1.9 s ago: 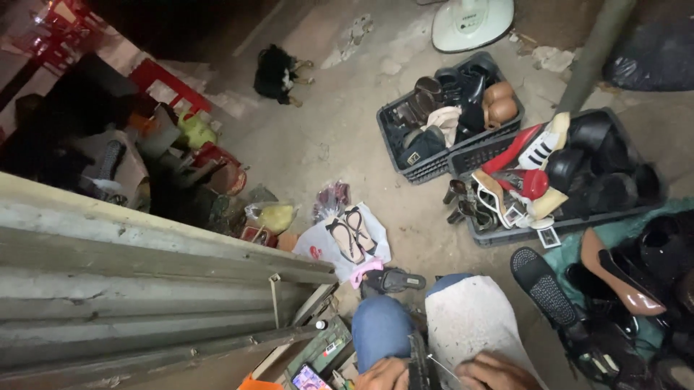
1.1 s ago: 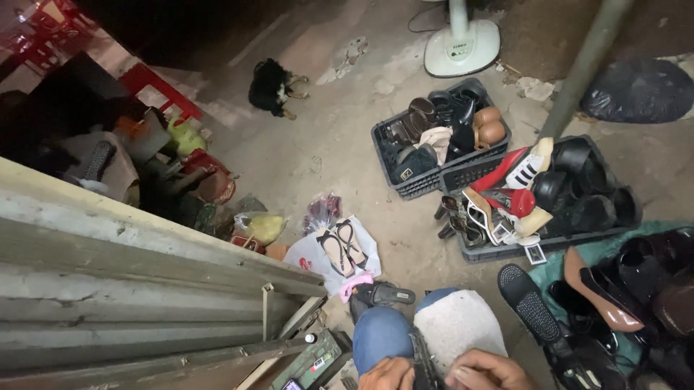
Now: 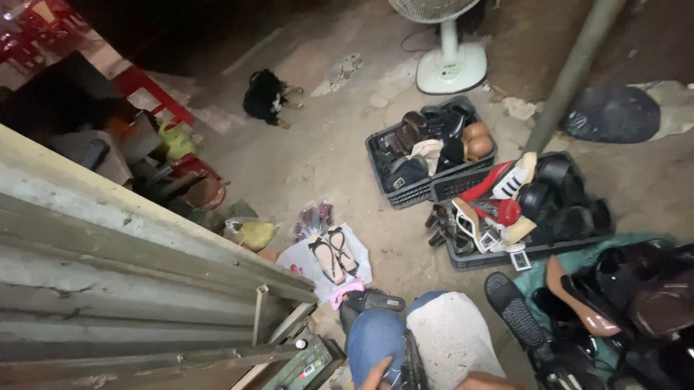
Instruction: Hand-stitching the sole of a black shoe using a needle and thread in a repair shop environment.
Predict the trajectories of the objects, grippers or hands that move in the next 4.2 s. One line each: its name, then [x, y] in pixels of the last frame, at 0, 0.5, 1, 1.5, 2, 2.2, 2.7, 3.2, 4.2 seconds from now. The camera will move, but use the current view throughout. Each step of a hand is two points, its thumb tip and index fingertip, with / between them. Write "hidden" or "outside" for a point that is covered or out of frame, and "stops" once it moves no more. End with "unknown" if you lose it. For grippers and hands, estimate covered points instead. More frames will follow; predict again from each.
black sandal with white stitching: [428, 371] [446, 376] [457, 369] [461, 369] [461, 370] [460, 372] outside outside [467, 386]
stitching awl needle: [390, 379] [403, 381] [418, 384] outside [425, 372] outside outside outside outside
white thread: [429, 365] [430, 363] [431, 361] [434, 356] [439, 361] [413, 369] [442, 367] [378, 385] [387, 384]

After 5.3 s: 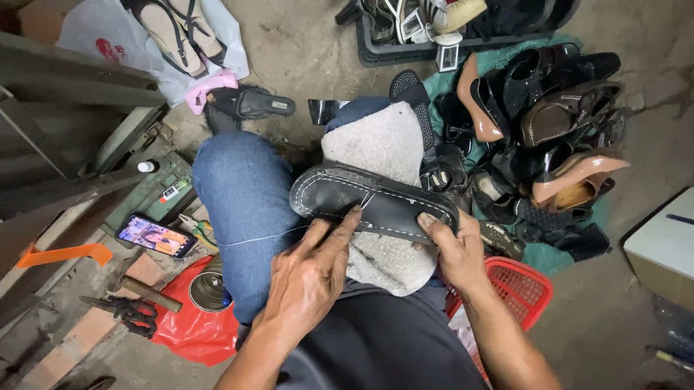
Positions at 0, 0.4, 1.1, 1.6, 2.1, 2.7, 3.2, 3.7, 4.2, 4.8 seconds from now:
black sandal with white stitching: [374, 204] [370, 216] [359, 223] [317, 236] [320, 240] [316, 239] [317, 241] [314, 241] [316, 239] [359, 217]
stitching awl needle: [361, 208] [348, 211] hidden hidden [339, 212] hidden hidden [275, 235] [263, 267] [299, 248]
white thread: [276, 235] [276, 235] [314, 217] [341, 205] [343, 215] [342, 216] [340, 209] [324, 218] [288, 233] [319, 219]
left hand: [339, 246]/[356, 208] [316, 249]/[341, 215] [302, 230]/[323, 203] [292, 226]/[301, 226] [305, 229]/[310, 223] [303, 237]/[303, 221] [305, 237]/[304, 221] [288, 246]/[265, 246] [295, 262]/[269, 266] [313, 243]/[297, 237]
right hand: [425, 220]/[428, 236] [397, 245]/[396, 218] [367, 278]/[384, 217] [367, 216]/[367, 192] [365, 225]/[352, 220] [393, 235]/[384, 222] [364, 229]/[347, 220] [349, 235]/[337, 200] [396, 274]/[383, 286] [376, 258]/[371, 205]

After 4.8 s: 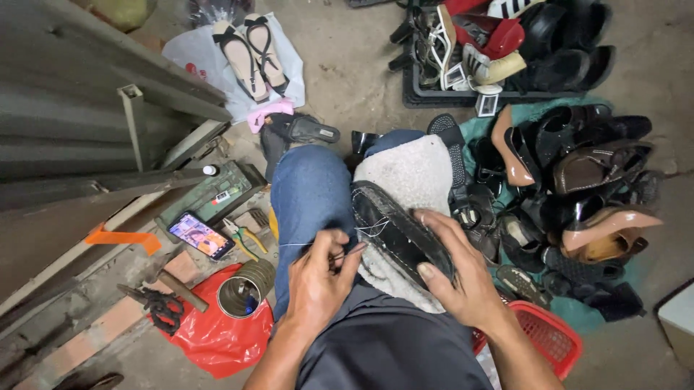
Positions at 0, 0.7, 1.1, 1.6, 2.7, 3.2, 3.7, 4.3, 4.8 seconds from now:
stitching awl needle: [347, 251] [378, 242] [358, 253] [238, 256] [402, 283] [409, 272] [391, 225] [399, 226] [373, 230]
white thread: [367, 229] [369, 228] [375, 233] [325, 236] [327, 249] [318, 243] [306, 237] stops
left hand: [360, 249]/[347, 241] [374, 234]/[362, 251] [380, 251]/[385, 251] [248, 258]/[242, 244] [383, 269]/[402, 242] [384, 261]/[400, 237] [368, 263]/[380, 231] [374, 266]/[391, 231] [357, 253]/[377, 230]
right hand: [423, 264]/[419, 219] [436, 255]/[433, 248] [437, 257]/[434, 254] [440, 256]/[443, 261] [462, 287]/[452, 226] [452, 272]/[475, 276] [444, 240]/[448, 253] [447, 242]/[444, 249] [406, 271]/[420, 238]

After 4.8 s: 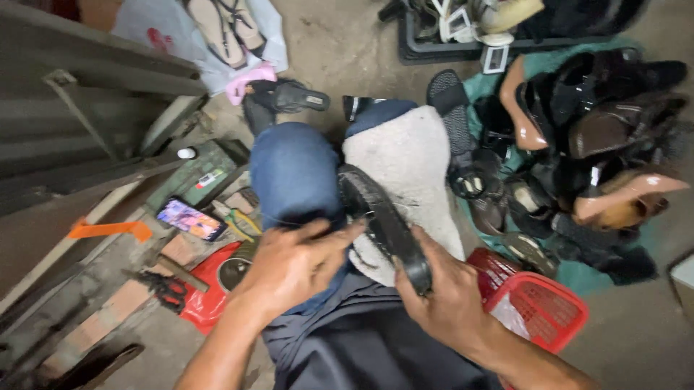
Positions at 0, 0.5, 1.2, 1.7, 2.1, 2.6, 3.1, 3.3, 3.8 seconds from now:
black sandal with white stitching: [385, 227] [389, 224] [345, 233] [346, 237] [351, 238] [349, 237] [349, 237] [361, 233] [390, 221]
stitching awl needle: [360, 222] hidden hidden hidden [362, 216] [282, 256] [303, 255] [325, 246] [366, 229]
white thread: [297, 220] [297, 220] [406, 199] [371, 222] [369, 218] [317, 227] [302, 218] [304, 218] [349, 208]
left hand: [344, 249]/[364, 223] [336, 238]/[354, 214] [316, 232]/[313, 244] [323, 232]/[321, 238] [337, 247]/[335, 225] [300, 271]/[267, 267] [320, 251]/[306, 246] [333, 250]/[335, 242] [354, 224]/[348, 215]
right hand: [399, 265]/[413, 229] [402, 275]/[415, 223] [444, 215]/[445, 199] [376, 250]/[374, 235] [375, 237]/[368, 209] [399, 249]/[378, 242] [334, 332]/[345, 251] [347, 312]/[368, 223] [408, 282]/[429, 263]

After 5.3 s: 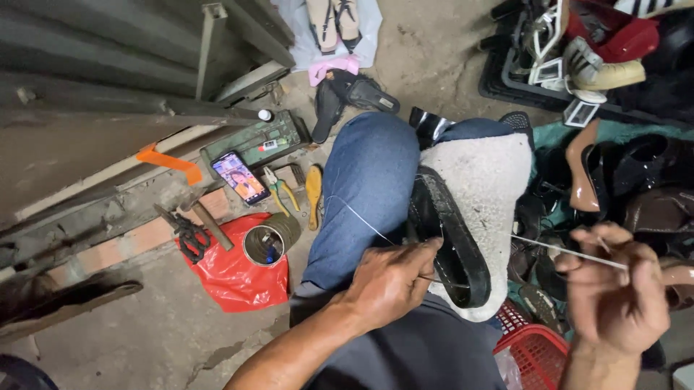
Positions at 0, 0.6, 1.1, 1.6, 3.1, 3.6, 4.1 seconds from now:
black sandal with white stitching: [450, 236] [456, 234] [465, 234] [460, 230] [436, 230] [409, 196] [404, 199]
stitching awl needle: [429, 280] [453, 281] [431, 267] [467, 230] hidden hidden hidden
white thread: [531, 243] [373, 224] [451, 232] [379, 226] hidden hidden hidden
left hand: [419, 268]/[442, 243] [431, 267]/[460, 240] [414, 256]/[442, 235] [435, 259]/[459, 226] [426, 239]/[455, 224] [400, 209]/[405, 212] [392, 224]/[405, 224]
right hand: [641, 264]/[617, 261] [495, 299]/[488, 262] [541, 277]/[510, 253] [506, 260]/[504, 262] [455, 267]/[475, 235] [464, 247]/[457, 223] [440, 254]/[425, 243]

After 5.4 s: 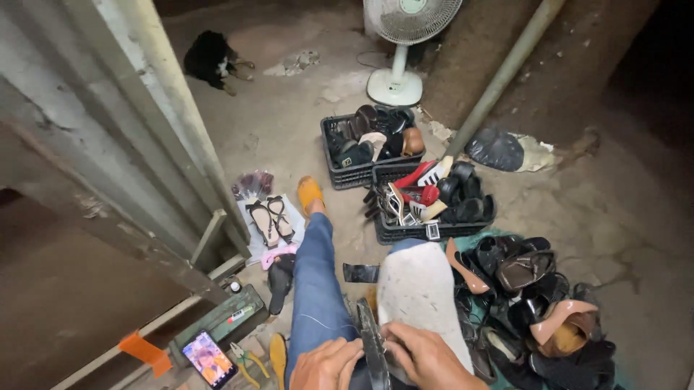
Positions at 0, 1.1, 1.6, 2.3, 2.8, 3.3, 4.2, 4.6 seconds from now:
black sandal with white stitching: [372, 344] [358, 307] [349, 324] [354, 322] [359, 285] [377, 289] [379, 275] [376, 276]
stitching awl needle: hidden hidden hidden hidden [312, 323] [371, 303] [356, 301] [353, 284]
white thread: [320, 323] hidden hidden hidden [336, 306] [360, 282] [351, 285] [360, 289]
left hand: [360, 358]/[367, 343] [333, 316]/[333, 312] [331, 289]/[330, 288] [346, 309]/[346, 309] [320, 324]/[294, 342] [381, 304]/[365, 302] [371, 299]/[370, 297] [357, 289]/[356, 282]

